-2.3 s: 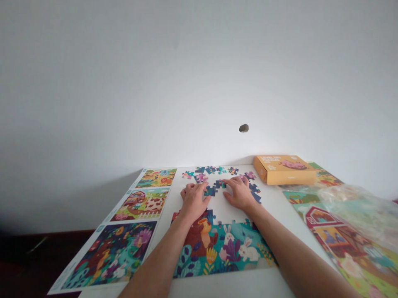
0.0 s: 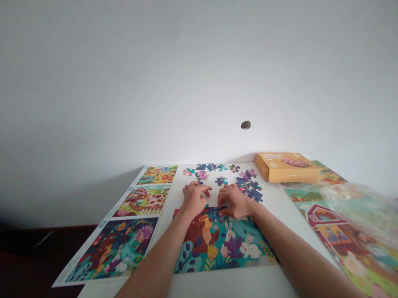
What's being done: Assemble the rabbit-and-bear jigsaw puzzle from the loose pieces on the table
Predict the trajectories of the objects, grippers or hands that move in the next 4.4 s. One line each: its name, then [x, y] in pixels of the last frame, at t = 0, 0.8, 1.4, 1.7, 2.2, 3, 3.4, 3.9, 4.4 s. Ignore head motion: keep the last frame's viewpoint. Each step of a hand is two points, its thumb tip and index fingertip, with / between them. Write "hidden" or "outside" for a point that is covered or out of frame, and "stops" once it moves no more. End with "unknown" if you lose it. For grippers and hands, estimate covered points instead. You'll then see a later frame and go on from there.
teal and navy puzzle piece: [221, 210] [219, 211] [220, 207] [219, 200] [219, 211] [223, 209] [233, 210] stops
left hand: [199, 197]/[212, 190] [202, 198]/[215, 192] [205, 196]/[215, 192] [214, 198]/[219, 198] [225, 227]/[225, 207] [223, 200]/[221, 196] [221, 205]/[224, 207] [224, 211]/[223, 215] [223, 211]/[223, 213]
right hand: [220, 216]/[220, 209] [221, 216]/[223, 210] [215, 216]/[219, 203] [221, 196]/[221, 195] [226, 192]/[221, 180] [222, 199]/[220, 198] [235, 205]/[232, 204] stops

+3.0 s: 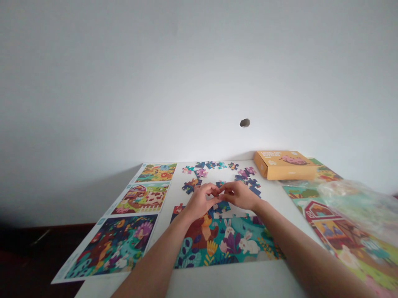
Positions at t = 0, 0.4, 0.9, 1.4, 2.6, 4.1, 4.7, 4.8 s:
teal and navy puzzle piece: [222, 206] [236, 205] [238, 208] [238, 207] [245, 194] [243, 189] [243, 185] [243, 185]
left hand: [222, 196]/[220, 193] [220, 201]/[223, 204] [223, 208]/[222, 211] [222, 208]/[223, 210] [217, 198]/[217, 178] [217, 194]/[215, 187] [217, 197]/[221, 190] [217, 197]/[221, 189]
right hand: [221, 196]/[219, 195] [234, 201]/[231, 201] [234, 201]/[233, 201] [234, 201]/[233, 201] [245, 186]/[242, 188] [242, 185]/[241, 184] [250, 188]/[252, 177] [248, 187]/[251, 177]

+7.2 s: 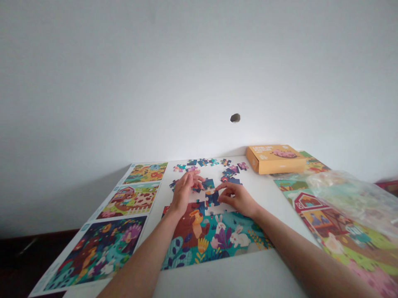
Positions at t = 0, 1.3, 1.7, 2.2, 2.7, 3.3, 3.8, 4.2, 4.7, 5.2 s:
teal patterned puzzle piece: [208, 184] [208, 184] [208, 184] [208, 184] [203, 178] stops
navy puzzle piece with orange tab: [212, 198] [209, 206] [214, 197] [215, 196] [209, 189] stops
plain dark blue puzzle piece: [234, 181] [234, 181] [234, 181] [235, 183] [235, 181] [221, 193] [219, 196] [215, 203] [240, 188] hidden
left hand: [191, 175]/[200, 173] [191, 175]/[202, 178] [200, 179]/[205, 179] [215, 199]/[217, 196] [207, 191]/[211, 189] [205, 191]/[209, 188] [212, 192]/[216, 188] [213, 196]/[215, 193] [208, 189]/[212, 189] [208, 190]/[212, 190]
right hand: [219, 198]/[217, 191] [219, 206]/[215, 201] [220, 197]/[217, 192] [238, 188]/[235, 174] [237, 179]/[237, 185] [225, 192]/[227, 188] [223, 192]/[221, 190] [220, 198]/[218, 194] [245, 182]/[241, 182] [229, 187]/[231, 182]

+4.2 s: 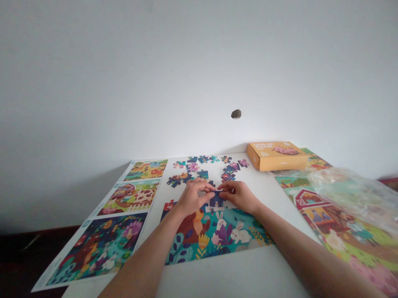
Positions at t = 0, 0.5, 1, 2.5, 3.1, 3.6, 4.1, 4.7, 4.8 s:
teal and navy puzzle piece: [226, 177] [226, 177] [226, 177] [224, 183] [224, 187] [220, 197] [221, 192] [224, 193] [226, 194]
plain dark blue puzzle piece: [216, 199] [240, 185] hidden hidden hidden [249, 182] [249, 182] hidden hidden
left hand: [213, 193]/[216, 190] [208, 186]/[212, 186] [209, 186]/[213, 187] [200, 182]/[208, 184] [200, 183]/[208, 184] [200, 184]/[209, 185] [200, 185]/[209, 186] [204, 186]/[212, 188] [205, 186]/[212, 189]
right hand: [220, 195]/[218, 191] [246, 179]/[241, 179] [230, 184]/[231, 179] [232, 183]/[231, 185] [227, 194]/[227, 185] [227, 205]/[222, 193] [223, 197]/[221, 190] [233, 192]/[223, 195] [235, 191]/[225, 195]

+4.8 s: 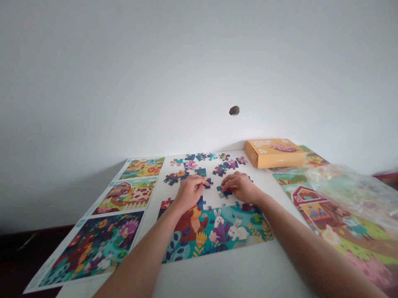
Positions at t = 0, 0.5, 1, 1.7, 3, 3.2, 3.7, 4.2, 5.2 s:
left hand: [202, 184]/[210, 186] [211, 195]/[217, 197] [215, 199]/[221, 201] [217, 205]/[221, 198] [208, 194]/[220, 192] [208, 194]/[219, 191] [207, 192]/[219, 193] [206, 190]/[218, 191] [203, 189]/[216, 189]
right hand: [233, 189]/[223, 193] [236, 191]/[225, 193] [228, 189]/[223, 190] [225, 192]/[225, 189] [229, 185]/[236, 191] [229, 186]/[236, 192] [225, 189]/[233, 196] [220, 196]/[223, 191] [221, 193]/[226, 193]

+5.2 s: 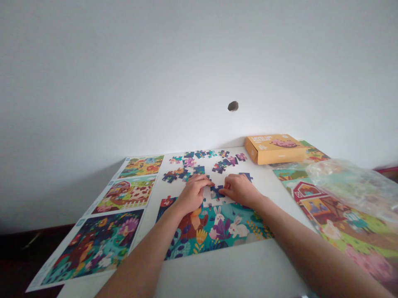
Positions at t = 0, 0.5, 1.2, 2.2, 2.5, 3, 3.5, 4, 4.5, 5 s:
teal and navy puzzle piece: [217, 191] [218, 190] [219, 183] [220, 187] [219, 185] [218, 183] [217, 182] [216, 182] [204, 178] [199, 177]
left hand: [202, 186]/[216, 186] [203, 186]/[215, 187] [202, 186]/[214, 189] [198, 185]/[211, 185] [211, 191]/[217, 192] [211, 191]/[216, 189] [211, 190]/[215, 187] [210, 186]/[214, 186] [200, 181]/[204, 178] [199, 181]/[201, 176]
right hand: [221, 190]/[226, 190] [221, 189]/[224, 185] [228, 185]/[221, 182] [229, 186]/[223, 188] [230, 177]/[227, 171] [234, 173]/[234, 162] [229, 177]/[223, 169] [222, 184]/[217, 175] [233, 179]/[227, 176] [207, 162]/[205, 156]

